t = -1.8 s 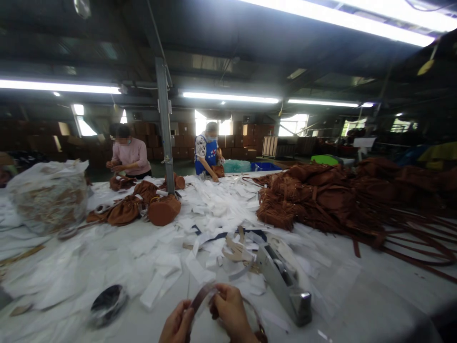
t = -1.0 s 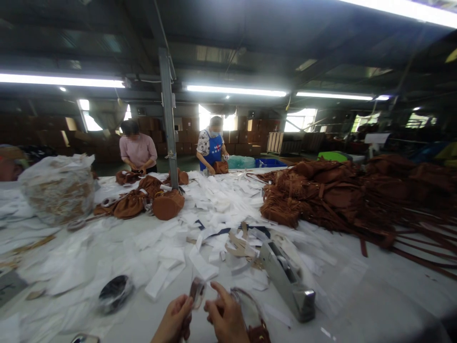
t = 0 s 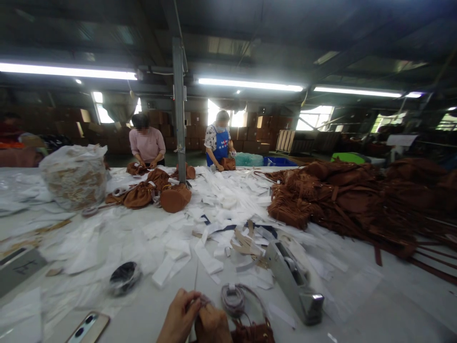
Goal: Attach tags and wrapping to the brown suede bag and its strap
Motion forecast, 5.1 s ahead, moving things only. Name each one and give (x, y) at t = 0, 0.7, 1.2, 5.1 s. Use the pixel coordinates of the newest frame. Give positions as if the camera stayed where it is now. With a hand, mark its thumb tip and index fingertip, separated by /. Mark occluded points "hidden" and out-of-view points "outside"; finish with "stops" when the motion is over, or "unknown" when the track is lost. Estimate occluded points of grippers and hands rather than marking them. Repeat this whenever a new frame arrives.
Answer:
plastic-wrapped brown bag strap: (201, 302) (202, 312) (206, 312) hidden
left hand: (201, 298)/(203, 298) (202, 312)/(204, 303) (201, 311)/(202, 311) unknown
right hand: (199, 313)/(194, 318) (203, 298)/(202, 309) (205, 304)/(205, 307) (218, 282)/(211, 274)

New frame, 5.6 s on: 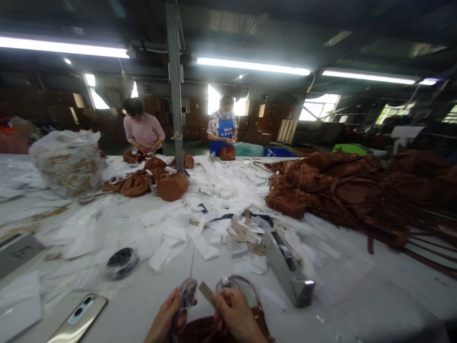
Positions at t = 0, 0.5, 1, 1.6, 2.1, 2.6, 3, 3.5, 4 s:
plastic-wrapped brown bag strap: (187, 293) (193, 299) (194, 302) (197, 305) (201, 303) (200, 306) (197, 297) (195, 301) (191, 302)
small tan cardboard strip: (208, 293) (196, 294) (196, 297) (198, 302) (202, 298) (201, 303) (198, 290) (189, 293) (188, 292)
left hand: (185, 292)/(191, 296) (187, 300)/(189, 300) (189, 305)/(192, 296) (191, 310)/(198, 291) (193, 303)/(190, 300) (192, 307)/(193, 285) (191, 298)/(196, 296) (192, 297)/(199, 304) (190, 295)/(194, 304)
right hand: (214, 289)/(214, 304) (200, 298)/(199, 313) (200, 309)/(193, 309) (197, 312)/(189, 310) (201, 304)/(193, 305) (199, 306)/(190, 312) (199, 299)/(199, 294) (200, 303)/(199, 296) (203, 310)/(194, 311)

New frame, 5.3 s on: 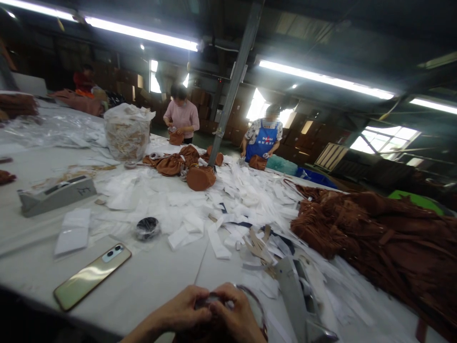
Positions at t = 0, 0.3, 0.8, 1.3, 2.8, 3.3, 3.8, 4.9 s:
piece of clear tape: hidden hidden hidden hidden (327, 329) outside outside (213, 300)
left hand: (209, 312)/(216, 313) (210, 309)/(216, 313) (209, 310)/(210, 315) (207, 304)/(210, 302) unknown
right hand: (213, 301)/(211, 297) (212, 302)/(210, 297) (212, 302)/(211, 308) (217, 307)/(206, 304) (334, 329)/(329, 336) outside outside (213, 300)/(211, 318)

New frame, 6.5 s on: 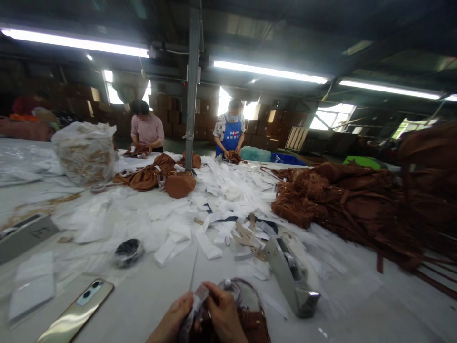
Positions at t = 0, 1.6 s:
left hand: (195, 292)/(203, 307) (168, 300)/(177, 306)
right hand: (203, 292)/(198, 295) (235, 287)/(241, 266)

